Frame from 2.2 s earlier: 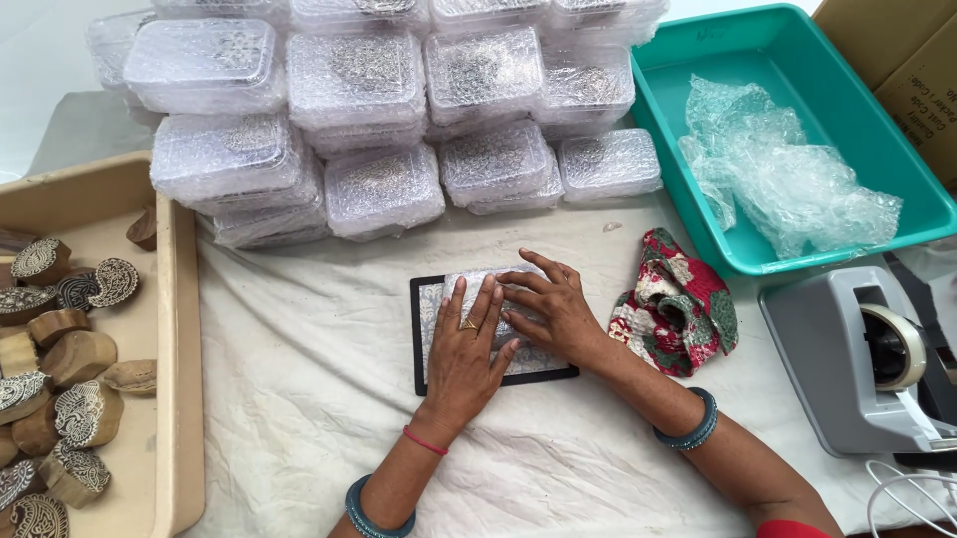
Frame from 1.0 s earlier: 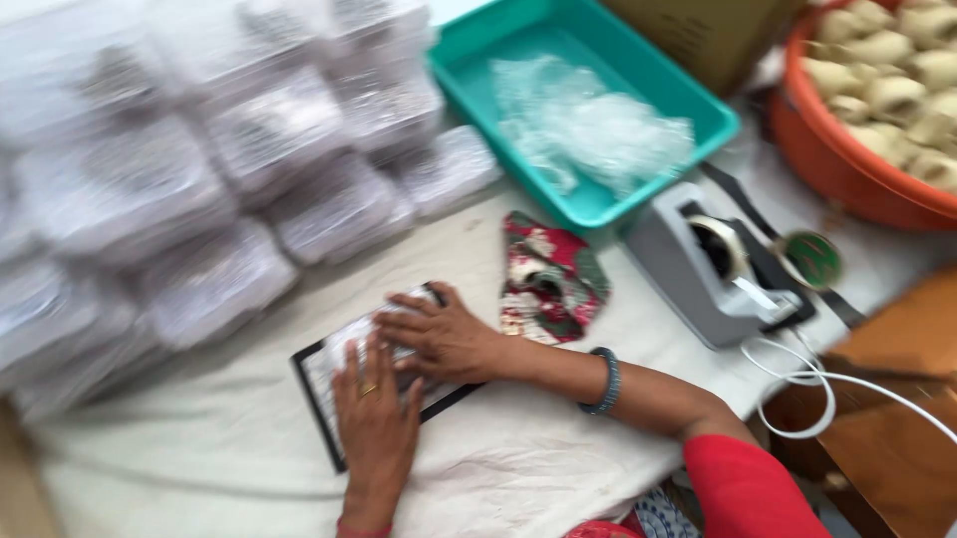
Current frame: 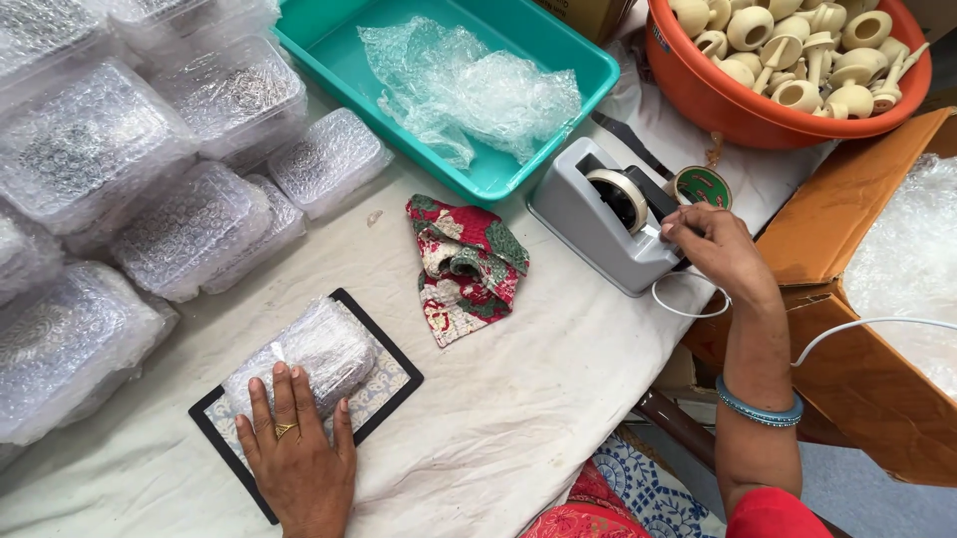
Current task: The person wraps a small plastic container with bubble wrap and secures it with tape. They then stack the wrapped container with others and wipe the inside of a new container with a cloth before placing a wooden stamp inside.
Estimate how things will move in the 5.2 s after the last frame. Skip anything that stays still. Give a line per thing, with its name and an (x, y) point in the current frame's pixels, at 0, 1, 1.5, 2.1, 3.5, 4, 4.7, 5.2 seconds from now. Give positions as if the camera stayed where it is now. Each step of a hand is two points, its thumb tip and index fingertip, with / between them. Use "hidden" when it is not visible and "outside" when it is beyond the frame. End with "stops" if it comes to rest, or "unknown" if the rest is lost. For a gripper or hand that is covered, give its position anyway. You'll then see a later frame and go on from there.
bubble-wrapped plastic container with two stamps: (302, 365) (302, 361) (289, 378) (280, 383) (298, 371) (298, 372) (293, 374) (286, 396)
left hand: (343, 405)/(296, 371) (340, 406)/(295, 372) (340, 410)/(288, 375) (337, 408)/(270, 384) (348, 402)/(279, 377) (348, 400)/(290, 380) (344, 403)/(277, 385) (326, 434)/(292, 420)
right hand: (668, 227)/(669, 236) (703, 261)/(710, 272) (706, 263)/(717, 266) (301, 379)/(315, 368) (285, 360)/(294, 340) (287, 366)/(298, 341) (374, 330)/(363, 280) (681, 195)/(691, 186)

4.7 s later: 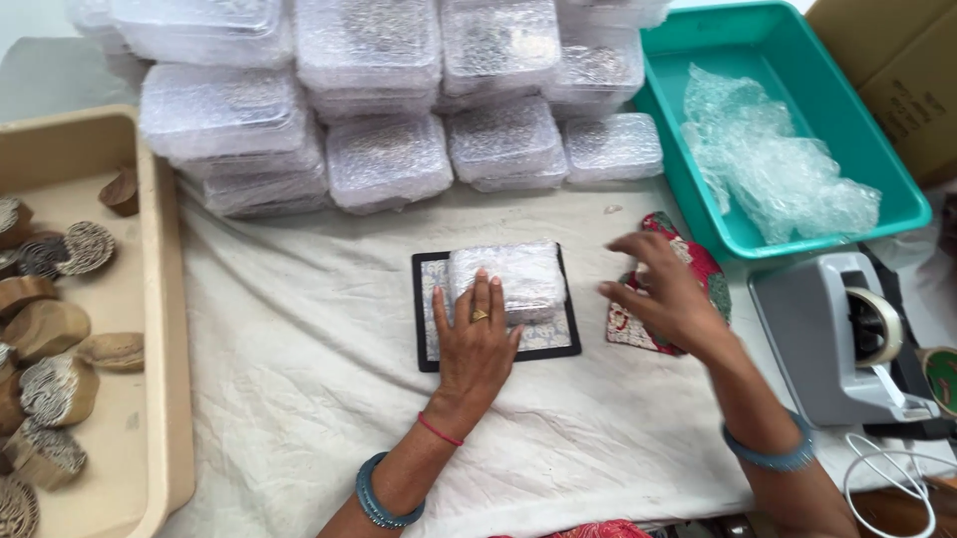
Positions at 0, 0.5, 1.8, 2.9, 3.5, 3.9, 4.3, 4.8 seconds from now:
bubble-wrapped plastic container with two stamps: (507, 281) (483, 294) (515, 276) (519, 283) (513, 286) (514, 286) (518, 285) (520, 279)
left hand: (522, 329)/(494, 280) (490, 342)/(476, 314) (508, 322)/(503, 295) (484, 299)/(464, 268) (488, 303)/(464, 272) (492, 315)/(496, 297) (492, 315)/(496, 298) (468, 289)/(455, 265)
right hand: (600, 289)/(612, 248) outside (907, 424)/(904, 435) (859, 444)/(869, 452) (509, 283)/(521, 279) (509, 288)/(527, 276) (542, 293)/(580, 251) (558, 286)/(572, 258)

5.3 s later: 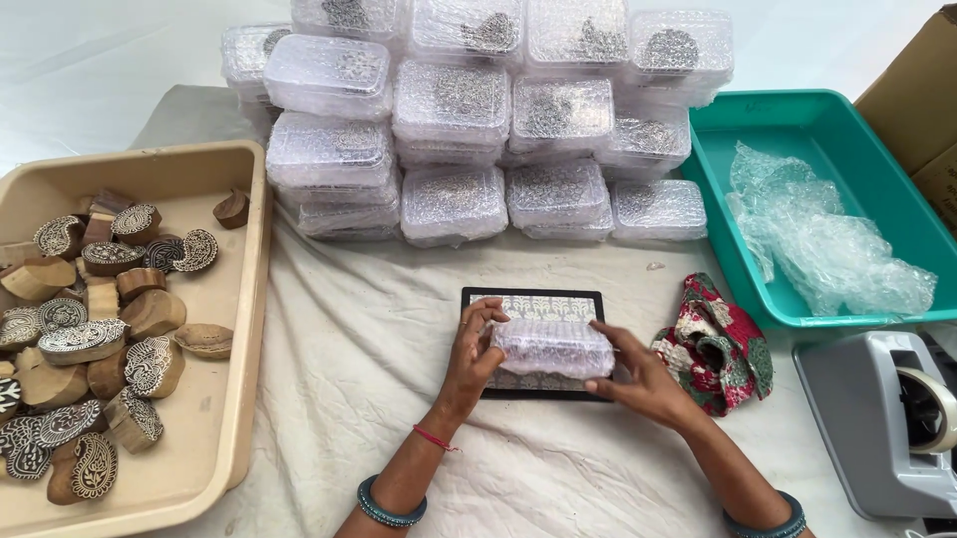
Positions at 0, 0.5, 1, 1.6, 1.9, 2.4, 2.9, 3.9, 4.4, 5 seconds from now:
bubble-wrapped plastic container with two stamps: (552, 348) (545, 357) (543, 354) (572, 266) (599, 233) (596, 155) (469, 20) (465, 42) (456, 39) (465, 35)
bubble-wrapped plastic container with one stamp: (467, 27) (467, 27) (467, 27) (467, 27) (467, 27) (467, 27) (467, 27) (467, 27) outside outside
left hand: (499, 353)/(507, 319) (496, 370)/(512, 300) (494, 368)/(503, 296) (503, 294)/(485, 250) (453, 157)/(461, 119) (448, 98)/(460, 69) (454, 107)/(445, 88) (453, 109)/(450, 56) (454, 108)/(440, 62) (458, 71)/(457, 30)
right hand: (592, 378)/(599, 322) (569, 404)/(577, 325) (565, 405)/(573, 323) (589, 325)/(599, 258) (613, 285)/(636, 221) (607, 215)/(633, 145) (485, 79)/(504, 5) (546, 11)/outside (523, 27)/outside (505, 1)/outside

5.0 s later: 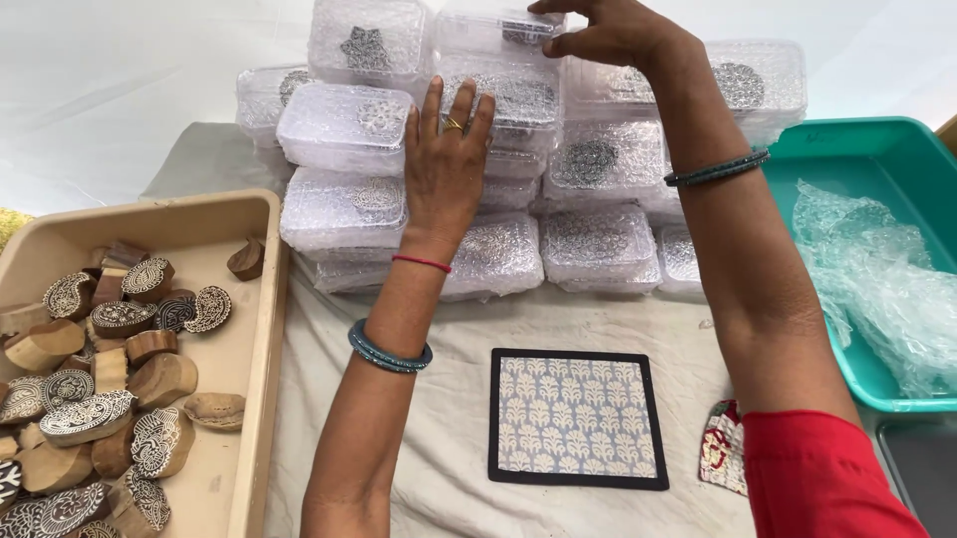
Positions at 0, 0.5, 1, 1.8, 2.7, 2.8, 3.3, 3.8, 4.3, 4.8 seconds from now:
bubble-wrapped plastic container with one stamp: (501, 33) (496, 31) (488, 25) (487, 13) (493, 20) (493, 18) (489, 19) (491, 14) (499, 18) (485, 25)
left hand: (488, 136)/(488, 95) (497, 158)/(485, 91) (499, 134)/(486, 91) (492, 122)/(487, 80) (474, 123)/(486, 80) (477, 126)/(486, 76) (505, 150)/(512, 92) (519, 150)/(515, 82) (487, 210)/(471, 145) (517, 234)/(514, 175)
right hand: (541, 56)/(537, 10) (538, 71)/(542, 5) (520, 41)/(542, 22) (501, 25)/outside (511, 46)/outside (514, 42)/outside (505, 46)/(490, 37) (512, 44)/(504, 26) (512, 50)/(508, 25) (497, 135)/(495, 68)

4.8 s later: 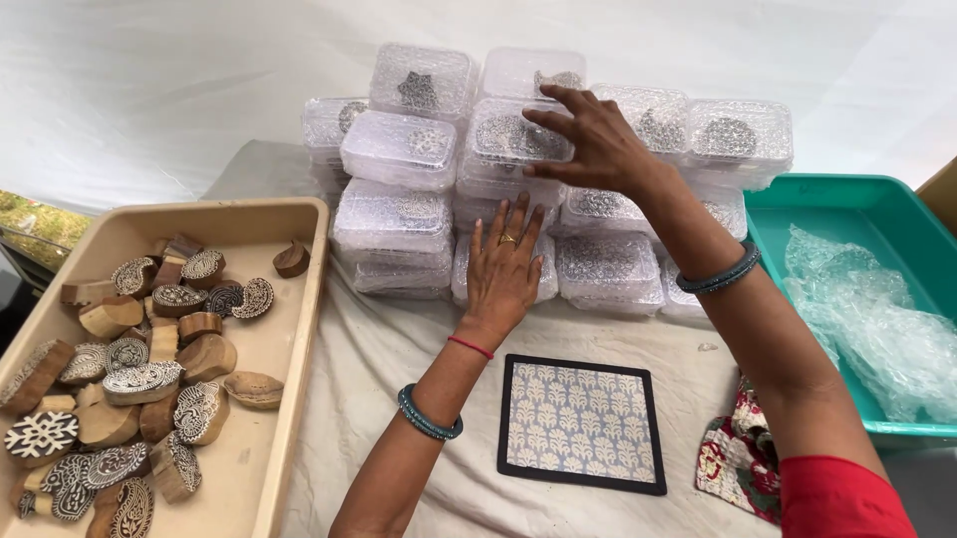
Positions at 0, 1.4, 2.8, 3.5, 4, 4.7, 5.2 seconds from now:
bubble-wrapped plastic container with two stamps: (520, 133) (508, 130) (505, 142) (499, 135) (501, 141) (508, 147) (508, 147)
left hand: (540, 260)/(541, 206) (548, 247)/(546, 196) (535, 266)/(529, 219) (528, 271)/(521, 228) (527, 272)/(522, 233) (522, 378)/(519, 362) (468, 313)/(445, 288)
right hand: (528, 170)/(530, 112) (523, 167)/(516, 129) (527, 187)/(527, 135) (524, 166)/(522, 144) (530, 185)/(526, 145) (554, 321)/(552, 294) (524, 305)/(527, 286)

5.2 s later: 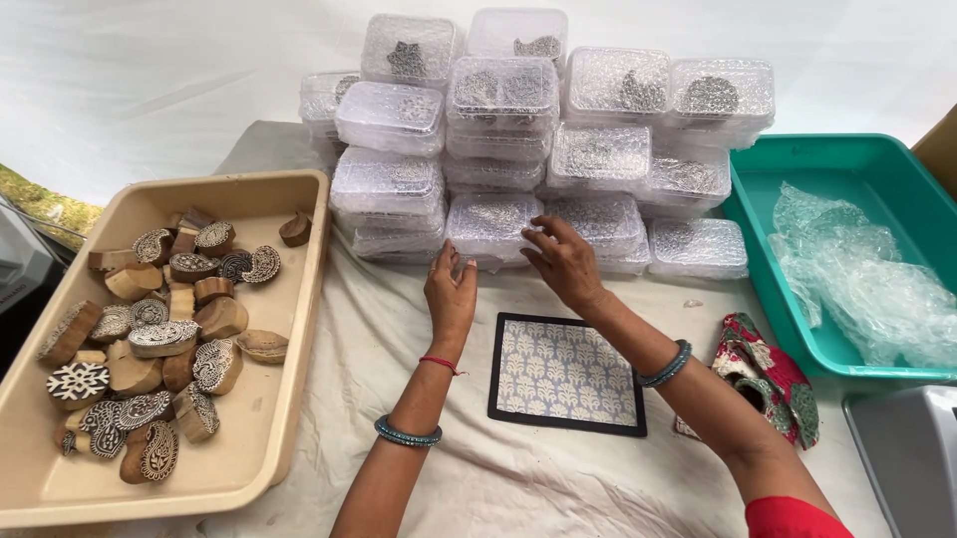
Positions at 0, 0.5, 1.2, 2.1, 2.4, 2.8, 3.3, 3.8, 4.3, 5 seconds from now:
empty clear plastic container with lid: hidden hidden hidden hidden hidden hidden hidden outside outside (585, 311)
left hand: (471, 261)/(449, 239) (478, 266)/(453, 238) (487, 268)/(453, 234) (503, 359)/(501, 364) (443, 459)/(443, 439) (146, 476)/(135, 455) (88, 507)/(96, 528) outside outside (541, 327)/(525, 260)
right hand: (523, 250)/(526, 232) (521, 252)/(522, 230) (519, 248)/(521, 226) (558, 367)/(552, 350) (564, 376)/(558, 359) (569, 365)/(561, 350) (572, 347)/(565, 333) (562, 339)/(559, 328) (560, 364)/(551, 349) (617, 282)/(596, 280)

